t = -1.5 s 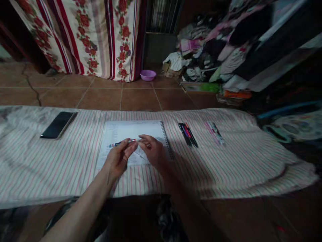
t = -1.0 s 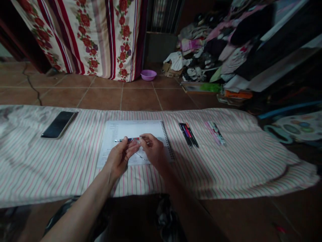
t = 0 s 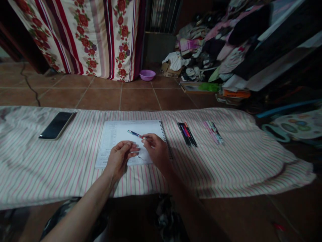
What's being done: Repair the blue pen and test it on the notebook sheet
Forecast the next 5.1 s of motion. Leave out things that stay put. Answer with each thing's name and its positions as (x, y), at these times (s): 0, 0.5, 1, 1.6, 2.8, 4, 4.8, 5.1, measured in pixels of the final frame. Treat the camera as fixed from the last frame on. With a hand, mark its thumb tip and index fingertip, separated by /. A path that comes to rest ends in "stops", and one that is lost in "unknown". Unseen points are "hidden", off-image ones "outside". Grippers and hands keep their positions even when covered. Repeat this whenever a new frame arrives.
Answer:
blue pen barrel: (138, 135) (135, 143) (136, 146) (135, 144) (134, 137) (120, 146) (113, 147) (110, 147)
left hand: (132, 144)/(132, 144) (134, 148)/(133, 147) (130, 149)/(133, 146) (131, 146)/(133, 141) (122, 151)/(128, 147) (116, 149)/(119, 143) (111, 150)/(114, 145) (109, 151)/(113, 144)
right hand: (144, 140)/(143, 138) (146, 150)/(141, 149) (145, 153)/(141, 150) (144, 145)/(142, 142) (149, 137)/(150, 137) (131, 142)/(132, 144) (122, 144)/(123, 144) (119, 144)/(120, 143)

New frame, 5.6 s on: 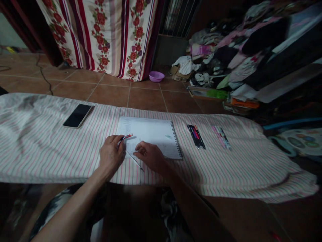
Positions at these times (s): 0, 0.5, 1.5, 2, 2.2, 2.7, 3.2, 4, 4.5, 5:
blue pen barrel: (122, 139) (122, 139) (135, 136) (141, 138) (143, 140) stops
thin white ink refill: (134, 160) (132, 157) (169, 127) (173, 130) (169, 131) (164, 133) (163, 132) (156, 134) stops
left hand: (123, 141)/(124, 137) (123, 141)/(125, 137) (138, 137)/(139, 133) (143, 139)/(145, 136) (145, 140)/(147, 138) stops
right hand: (135, 153)/(136, 152) (136, 160)/(133, 158) (165, 128)/(163, 126) (173, 130)/(168, 132) (169, 131)/(164, 131) (164, 132)/(160, 132) (160, 133)/(155, 132) (156, 135)/(152, 130) (159, 134)/(154, 131) (159, 134)/(153, 131)

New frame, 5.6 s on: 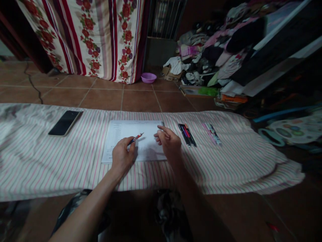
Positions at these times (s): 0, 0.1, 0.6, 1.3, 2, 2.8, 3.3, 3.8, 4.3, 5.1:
blue pen barrel: (131, 142) (132, 142) (132, 141) (134, 142) (135, 142) (136, 142) (137, 143) (140, 143) stops
tiny pen spring: hidden hidden hidden hidden hidden (159, 130) (158, 131) (154, 135) stops
left hand: (133, 143)/(134, 139) (133, 142)/(134, 138) (133, 143)/(134, 138) (136, 143)/(136, 140) (136, 144)/(137, 140) (137, 144)/(138, 140) (139, 144)/(140, 141) stops
right hand: (159, 131)/(156, 127) (164, 131)/(163, 127) (166, 137)/(162, 134) (164, 139)/(161, 137) (165, 137)/(162, 135) (160, 132)/(159, 130) (159, 132)/(158, 130) (156, 137)/(153, 135) stops

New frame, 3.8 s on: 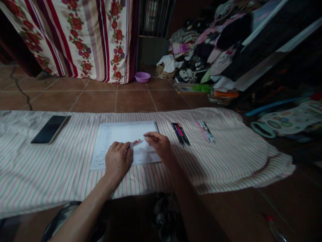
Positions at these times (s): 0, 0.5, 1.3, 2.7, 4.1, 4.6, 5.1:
tiny pen spring: (144, 136) (143, 138) (143, 138) (140, 142) (140, 142) (139, 143) (141, 141)
right hand: (146, 138)/(144, 137) (145, 140)/(143, 138) (145, 140)/(143, 138) (142, 143)/(140, 142) (143, 143)/(140, 142) (141, 144)/(140, 143) (142, 142)/(142, 141)

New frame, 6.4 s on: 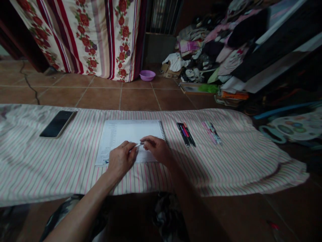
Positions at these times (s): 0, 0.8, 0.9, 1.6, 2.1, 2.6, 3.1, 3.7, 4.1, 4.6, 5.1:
pale translucent pen tip cone: hidden hidden hidden hidden hidden (156, 137) (155, 136) (156, 130) (155, 132) (150, 135) (149, 135)
right hand: (146, 143)/(141, 142) (142, 145)/(141, 144) (142, 145)/(141, 145) (142, 143)/(142, 142) (143, 143)/(141, 142) (164, 137)/(162, 135) (157, 139)/(153, 135) (156, 132)/(154, 128) (156, 134)/(155, 129) (151, 136)/(152, 134) (151, 135)/(151, 133)

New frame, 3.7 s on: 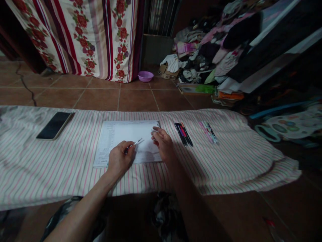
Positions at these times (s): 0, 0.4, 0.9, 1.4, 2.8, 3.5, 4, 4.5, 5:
pale translucent pen tip cone: (154, 130) (153, 132) (148, 135) (147, 135) (145, 138) (143, 140) stops
right hand: (154, 132)/(152, 128) (153, 134)/(153, 130) (149, 136)/(150, 134) (149, 135)/(149, 133) (145, 138)/(144, 135) (143, 141)/(141, 137) stops

